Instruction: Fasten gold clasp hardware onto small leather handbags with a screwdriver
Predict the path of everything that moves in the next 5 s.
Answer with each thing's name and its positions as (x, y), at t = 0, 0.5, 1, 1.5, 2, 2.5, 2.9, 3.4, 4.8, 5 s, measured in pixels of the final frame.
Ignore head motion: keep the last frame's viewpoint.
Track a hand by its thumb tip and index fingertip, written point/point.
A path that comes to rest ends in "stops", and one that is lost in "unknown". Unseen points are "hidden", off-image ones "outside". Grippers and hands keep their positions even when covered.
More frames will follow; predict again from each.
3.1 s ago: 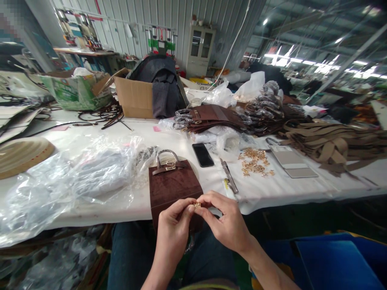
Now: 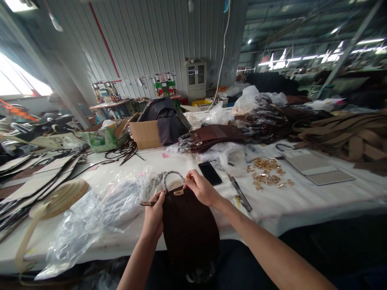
brown leather handbag panel with handle: (189, 226) (186, 227) (184, 229) (182, 231) (182, 232) (183, 232) (183, 230) (182, 229) (179, 226) (178, 225)
right hand: (186, 180)/(187, 181) (181, 196)/(183, 192) (183, 197)/(185, 194) (187, 196)/(177, 194) (184, 198)/(180, 200) (181, 200)/(178, 204) (180, 200)/(179, 206) (183, 203)/(182, 206) (181, 202)/(182, 181) (182, 206)/(185, 198)

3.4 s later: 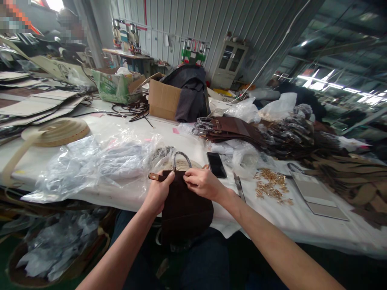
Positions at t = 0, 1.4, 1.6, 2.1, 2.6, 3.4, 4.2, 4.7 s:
brown leather handbag panel with handle: (186, 206) (186, 204) (185, 203) (184, 200) (178, 207) (170, 230) (173, 233) (183, 241)
left hand: (177, 172)/(174, 175) (180, 179)/(175, 179) (183, 182)/(175, 179) (181, 186)/(176, 178) (171, 196)/(176, 194) (164, 254)/(182, 244) (171, 281)/(177, 258) (168, 286)/(184, 272)
right hand: (187, 182)/(184, 184) (186, 180)/(193, 161) (187, 185)/(191, 178) (187, 189)/(184, 183) (191, 193)/(183, 193) (203, 238)/(183, 226) (200, 260)/(191, 251) outside/(183, 229)

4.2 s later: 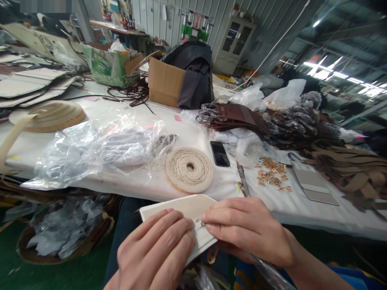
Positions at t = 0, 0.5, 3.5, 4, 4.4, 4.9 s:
brown leather handbag panel with handle: (187, 219) (198, 226) (178, 211) (172, 210) (167, 215) (162, 220)
small gold clasp fitting: hidden hidden hidden hidden (168, 195) (159, 199)
left hand: (191, 264)/(193, 241) (187, 267)/(200, 254) (167, 197)/(161, 193) (155, 184)/(157, 181) (145, 202)/(151, 197) (135, 195)/(145, 195)
right hand: (216, 243)/(207, 236) outside/(199, 215) (236, 161)/(239, 163) (189, 203)/(178, 201) (170, 198)/(166, 188) (162, 199)/(157, 194)

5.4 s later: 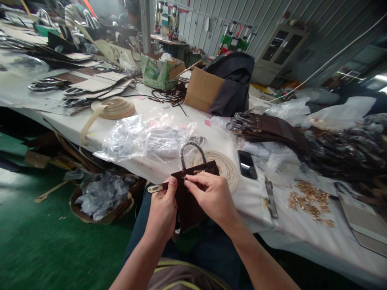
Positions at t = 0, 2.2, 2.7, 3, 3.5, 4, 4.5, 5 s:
brown leather handbag panel with handle: (192, 201) (195, 197) (190, 197) (189, 197) (194, 202) (199, 201) (200, 199) (200, 197)
small gold clasp fitting: hidden hidden hidden hidden (195, 163) (207, 167) (213, 169) (212, 168)
left hand: (178, 177)/(180, 184) (179, 174)/(174, 172) (177, 178)/(171, 174) (175, 179)/(170, 175) (184, 181)/(177, 176) (188, 180)/(183, 177) (191, 180)/(184, 178) (194, 180)/(187, 180)
right hand: (186, 181)/(182, 177) (298, 216)/(296, 213) unknown

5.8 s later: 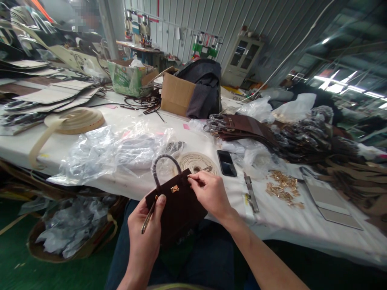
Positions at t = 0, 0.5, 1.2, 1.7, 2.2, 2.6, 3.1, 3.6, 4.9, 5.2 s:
brown leather handbag panel with handle: (178, 209) (179, 213) (180, 210) (182, 208) (183, 205) (182, 213) (181, 211) (181, 209) (183, 210) (188, 210)
small gold clasp fitting: (189, 176) (186, 177) hidden hidden hidden hidden (192, 177) (189, 180) (195, 184) (200, 183)
left hand: (166, 196)/(163, 188) (168, 197)/(165, 196) (165, 195)/(162, 190) unknown

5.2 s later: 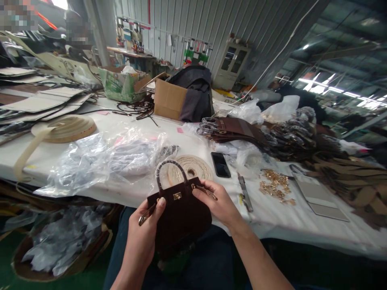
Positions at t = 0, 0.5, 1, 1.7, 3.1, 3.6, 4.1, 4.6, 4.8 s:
brown leather handbag panel with handle: (183, 214) (180, 214) (178, 216) (183, 198) (202, 226) (195, 196) (193, 202) (192, 199) (188, 201)
small gold clasp fitting: (193, 187) (193, 184) (190, 185) (192, 174) hidden hidden hidden hidden hidden
left hand: (166, 200)/(164, 192) (163, 200)/(162, 188) (161, 197)/(157, 192) (162, 198)/(160, 188) (177, 209)/(176, 191) (184, 165)/(179, 168) (180, 166)/(177, 166) (177, 167)/(179, 158) (178, 166)/(183, 163)
right hand: (193, 189)/(191, 187) (192, 187)/(191, 181) (187, 186)/(185, 187) (160, 218)/(166, 189) (227, 198)/(218, 189) (208, 164)/(207, 166) (205, 167)/(203, 168) (204, 168)/(202, 164) (203, 170)/(202, 167)

